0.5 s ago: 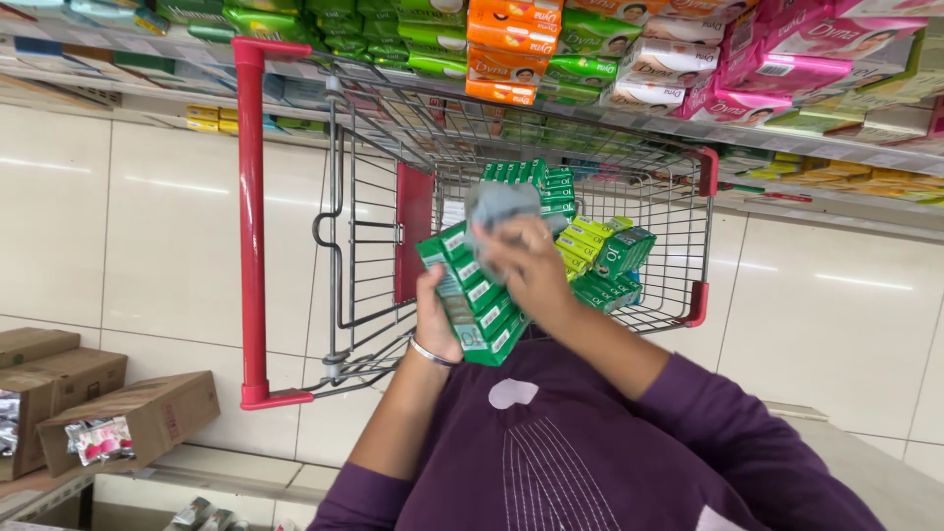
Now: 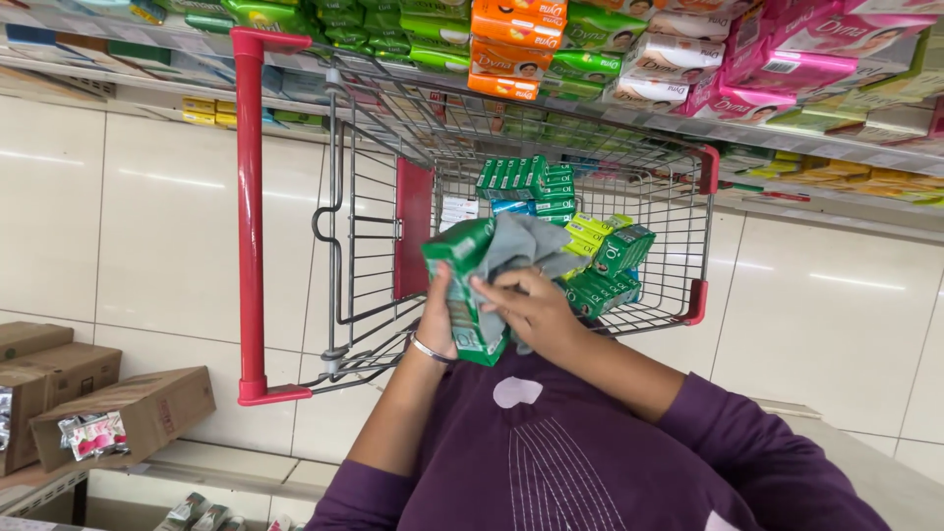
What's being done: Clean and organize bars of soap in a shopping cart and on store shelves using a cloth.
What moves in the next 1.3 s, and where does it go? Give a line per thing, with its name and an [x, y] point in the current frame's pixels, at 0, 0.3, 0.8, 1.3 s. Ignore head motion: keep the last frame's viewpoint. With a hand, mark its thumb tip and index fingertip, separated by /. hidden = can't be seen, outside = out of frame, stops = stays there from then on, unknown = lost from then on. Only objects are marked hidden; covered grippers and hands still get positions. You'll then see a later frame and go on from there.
green soap multipack: [469, 289] [476, 292] [472, 327] [468, 299]
gray cleaning cloth: [524, 255] [522, 260] [519, 275] [519, 293]
left hand: [438, 262]/[480, 254] [489, 301]/[467, 227] [438, 306]/[473, 269] [406, 255]/[469, 241]
right hand: [501, 301]/[479, 283] [517, 274]/[502, 259] [497, 280]/[480, 257] [505, 266]/[497, 250]

